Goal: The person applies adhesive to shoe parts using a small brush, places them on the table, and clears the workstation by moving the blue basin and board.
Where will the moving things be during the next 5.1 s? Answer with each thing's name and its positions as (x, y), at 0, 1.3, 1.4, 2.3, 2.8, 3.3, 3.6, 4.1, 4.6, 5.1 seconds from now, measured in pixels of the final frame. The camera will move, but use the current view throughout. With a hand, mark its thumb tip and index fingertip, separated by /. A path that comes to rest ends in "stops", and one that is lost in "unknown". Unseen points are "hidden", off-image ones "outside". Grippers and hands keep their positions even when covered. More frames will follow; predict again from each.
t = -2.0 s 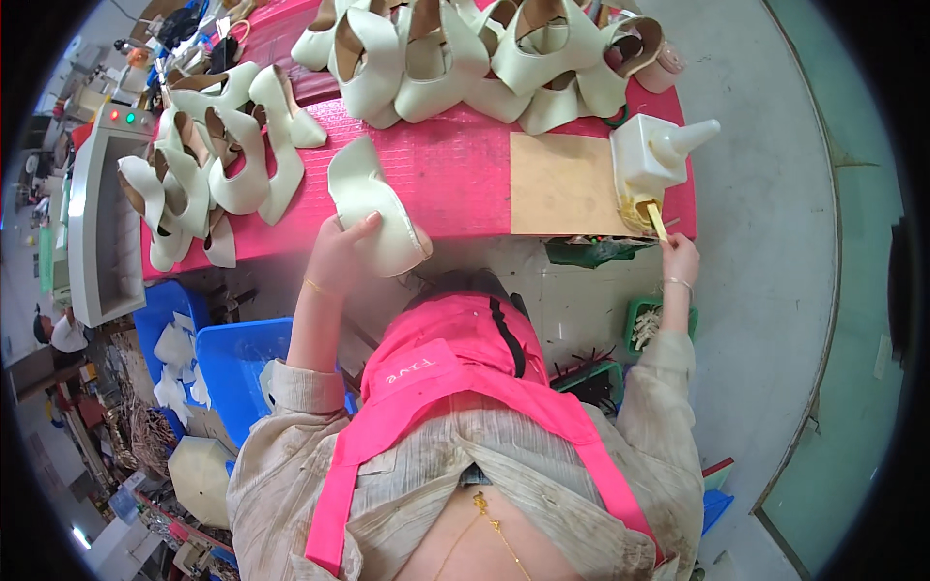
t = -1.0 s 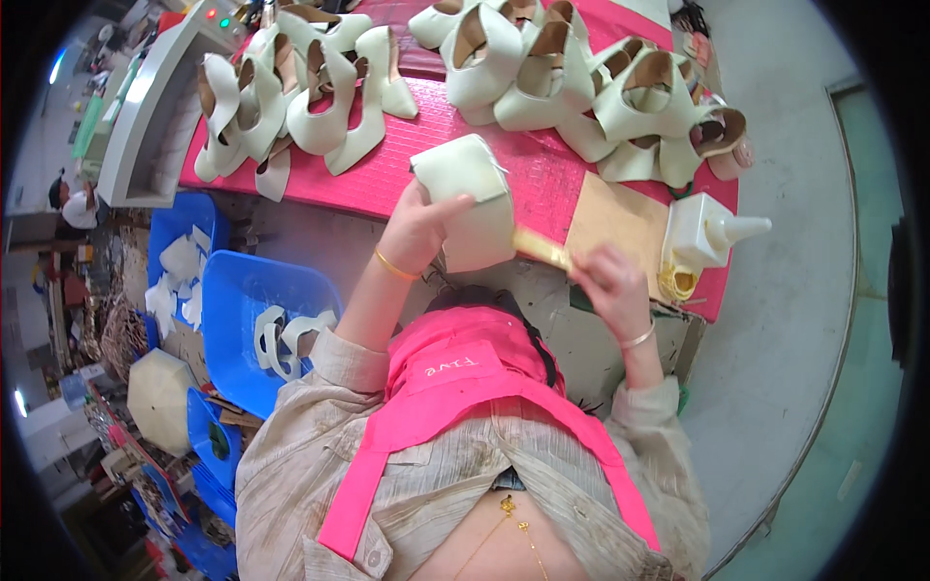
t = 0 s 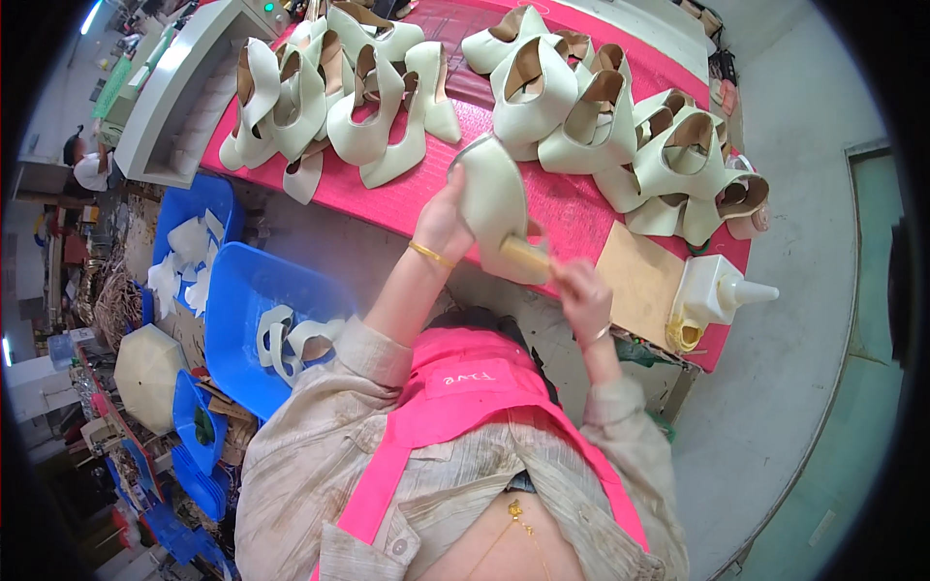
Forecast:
small wooden glue brush: (529, 257) (520, 299) (531, 284) (535, 286) (591, 303) (541, 345) (469, 317) (392, 349) (346, 313) (409, 311)
cream shoe upper: (496, 208) (484, 283) (475, 253) (493, 261) (582, 161) (569, 204) stops
cream shoe upper: (323, 337) (323, 337) (323, 337) (323, 337) (323, 337) (323, 337) (323, 337) (336, 334) (300, 311) (335, 321)
left hand: (457, 163)/(488, 162) (459, 233)/(477, 234) (463, 224)/(481, 227) (475, 223)/(490, 231) (545, 148)/(565, 139) (480, 215)/(478, 206) (332, 318)/(331, 309) (317, 350)/(315, 343) (272, 304)/(288, 296) (325, 329)/(334, 302)
right hand: (558, 274)/(559, 265) (546, 311)/(546, 293) (553, 307)/(558, 288) (557, 308)/(558, 293) (598, 329)/(605, 317) (551, 364)/(555, 354) (481, 334)/(484, 321) (404, 361)/(403, 348) (327, 349)/(327, 324) (374, 333)/(376, 322)

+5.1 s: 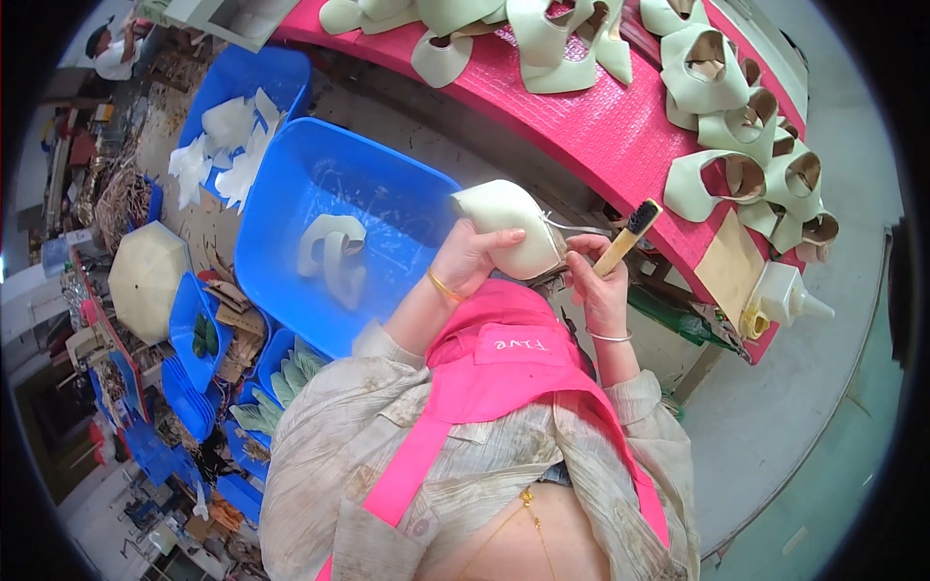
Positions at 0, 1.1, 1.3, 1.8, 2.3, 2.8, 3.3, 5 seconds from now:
small wooden glue brush: (626, 238) (627, 234) (609, 233) (619, 280) (750, 343) (749, 339) (712, 214) (637, 226)
cream shoe upper: (510, 228) (519, 219) (512, 226) (547, 226) (508, 213) (629, 136) (601, 162) (630, 137)
left hand: (523, 235)/(525, 205) (539, 228)/(535, 197) (535, 234)/(530, 185) (544, 188)/(554, 181) (531, 173)/(501, 175) (613, 118)/(606, 119) (575, 139)/(576, 142) (613, 98)/(625, 112)
right hand: (572, 253)/(573, 241) (580, 250)/(582, 260) (575, 253)/(575, 260) (590, 299)/(589, 290) (743, 356)/(747, 355) (746, 353)/(748, 352) (715, 242)/(713, 231) (665, 244)/(659, 226)

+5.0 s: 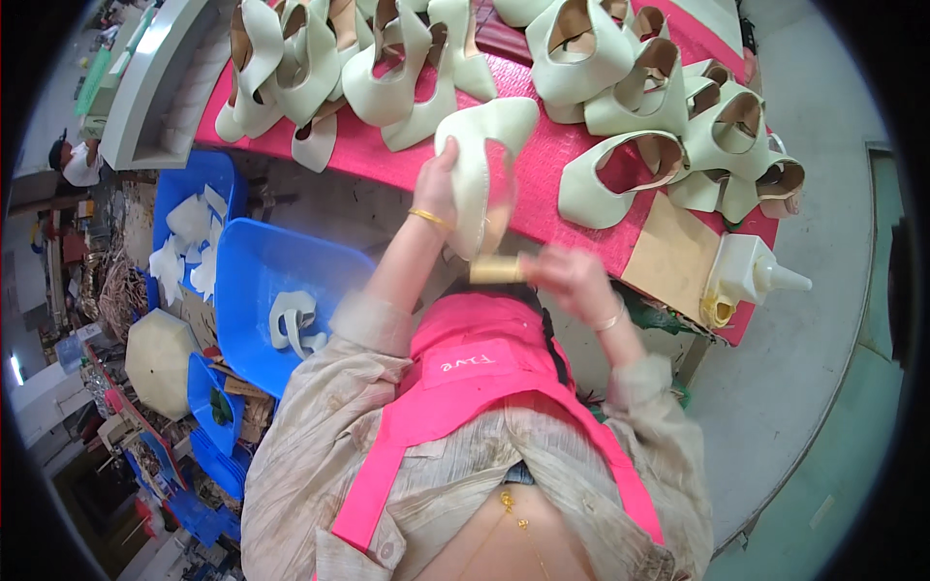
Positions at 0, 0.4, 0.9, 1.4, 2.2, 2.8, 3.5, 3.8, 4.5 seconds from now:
small wooden glue brush: (500, 270) (718, 318) (715, 322) (678, 178) (575, 172) (551, 166) (515, 167) (547, 200) (539, 235)
cream shoe upper: (484, 170) (505, 180) (584, 214) (599, 236) (521, 201) (495, 203) (480, 214) (480, 202) (499, 217)
left hand: (449, 138)/(474, 144) (467, 169)/(491, 161) (553, 192)/(545, 155) (606, 295)/(608, 226) (524, 201)/(528, 157) (443, 132)/(482, 127) (468, 205)/(493, 205) (461, 185)/(491, 192) (469, 165)/(490, 165)
right hand: (543, 279)/(526, 264) (715, 339)/(720, 337) (715, 343)/(720, 340) (705, 216)/(696, 198) (615, 193)/(611, 175) (559, 196)/(553, 180) (539, 187)/(543, 175) (567, 220)/(571, 208) (561, 254)/(562, 239)

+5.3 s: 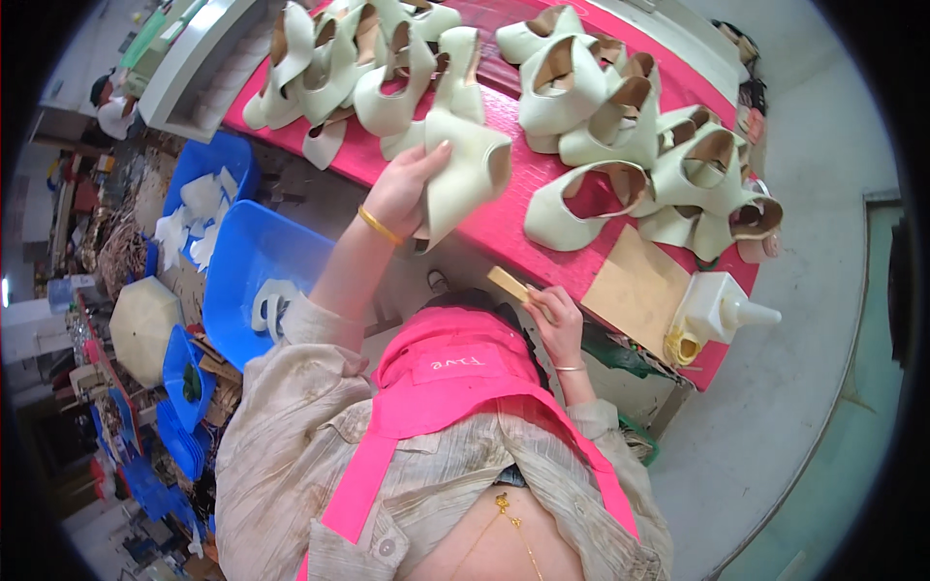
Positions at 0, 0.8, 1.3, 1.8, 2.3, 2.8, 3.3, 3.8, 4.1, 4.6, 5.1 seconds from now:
small wooden glue brush: (511, 286) (581, 335) (399, 282) (321, 288) (299, 314) (339, 285) (419, 309) (688, 363) (686, 362) (611, 279) (509, 210)
cream shoe upper: (464, 174) (691, 162) stops
cream shoe upper: (276, 317) (276, 317) (270, 318) (222, 308) (208, 338) (217, 300) (307, 280) (436, 245) (487, 219) (464, 211) (446, 207)
left hand: (446, 144)/(464, 147) (548, 181)/(553, 169) (277, 316)/(268, 318) (266, 323)/(262, 316) (252, 323)/(286, 309) (286, 300)/(301, 279) (338, 263)/(357, 261) (393, 229)/(405, 227) (432, 192)/(452, 195) (427, 205)/(439, 207) (429, 223)/(435, 232)
right hand: (528, 306)/(533, 292) (584, 355)/(590, 346) (413, 296)/(410, 282) (305, 329)/(315, 308) (293, 343)/(283, 335) (322, 317)/(331, 315) (391, 338)/(394, 320) (681, 379)/(690, 377) (679, 380)/(686, 375) (607, 308)/(612, 297) (514, 229)/(520, 221)

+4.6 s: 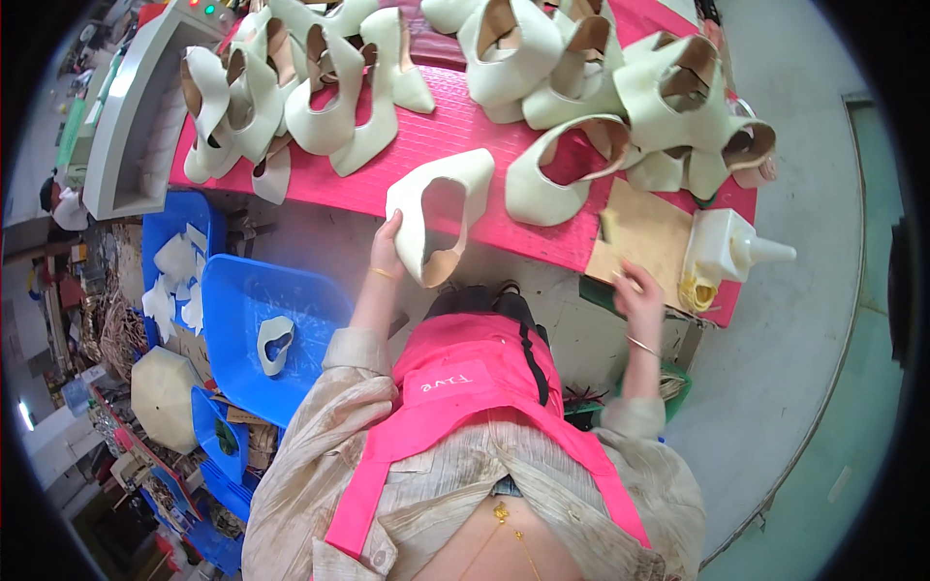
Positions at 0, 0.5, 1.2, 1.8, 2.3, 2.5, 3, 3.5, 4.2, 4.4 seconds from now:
small wooden glue brush: (613, 244) (485, 193) (418, 234) (438, 271) (709, 305) (697, 299) (662, 289) (491, 283) (446, 237) (461, 241)
cream shoe upper: (437, 214) (422, 218) (419, 213) (433, 210) (445, 238) (451, 277) (528, 301) (394, 267) (367, 185) (392, 202)
left hand: (397, 212)/(410, 208) (404, 229)/(414, 235) (395, 215)/(419, 216) (393, 185)/(423, 183) (347, 206)/(393, 192) (356, 218)/(392, 195) (480, 248)/(479, 209) (404, 264)/(388, 209) (348, 159)/(374, 142) (362, 153)/(390, 139)
right hand: (616, 277)/(618, 263) (496, 213)/(500, 202) (440, 244)/(438, 234) (485, 288)/(475, 272) (704, 322)/(709, 319) (698, 314)/(703, 311) (667, 323)/(668, 308) (535, 277)/(531, 258) (471, 246)/(469, 234) (474, 234)/(477, 224)

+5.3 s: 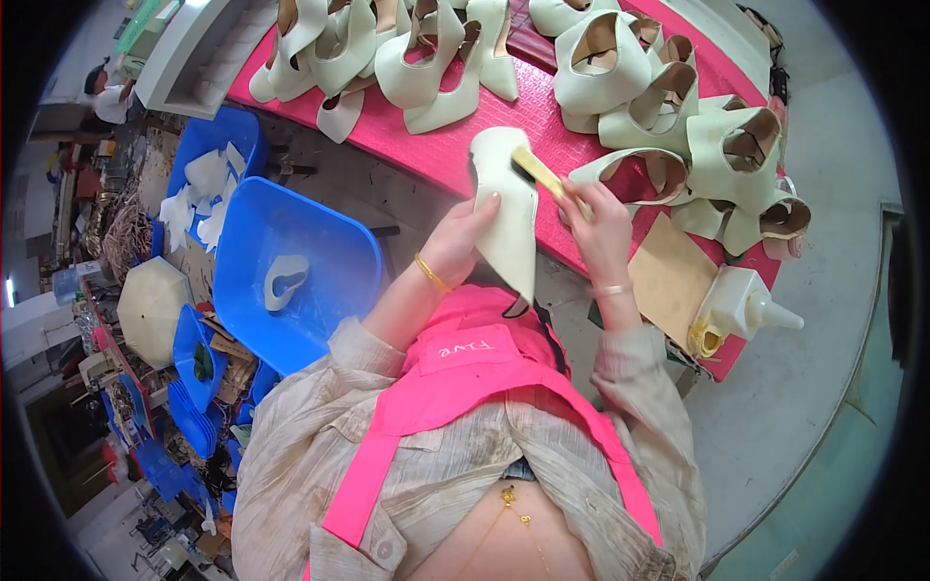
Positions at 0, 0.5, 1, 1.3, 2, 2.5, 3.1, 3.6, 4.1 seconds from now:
small wooden glue brush: (542, 174) (531, 273) (532, 255) (512, 260) (634, 286) (571, 304) (402, 286) (349, 210) (522, 252)
cream shoe upper: (504, 214) (507, 202) (501, 229) (483, 219) (663, 61) (647, 96) stops
cream shoe upper: (285, 282) (285, 282) (285, 282) (285, 282) (285, 282) (285, 282) (285, 283) (290, 253) (424, 245)
left hand: (494, 195)/(514, 201) (485, 172)/(507, 183) (476, 181)/(495, 181) (460, 188)/(475, 185) (620, 14)/(629, 14) (514, 113)/(521, 111) (316, 268)/(311, 284) (279, 281)/(277, 267) (379, 244)/(417, 244)
right hand: (561, 202)/(567, 186) (555, 292)/(559, 274) (548, 283)/(554, 265) (531, 283)/(536, 266) (635, 315)/(643, 307) (580, 328)/(586, 319) (415, 293)/(413, 279) (333, 239)/(349, 220) (483, 273)/(502, 250)

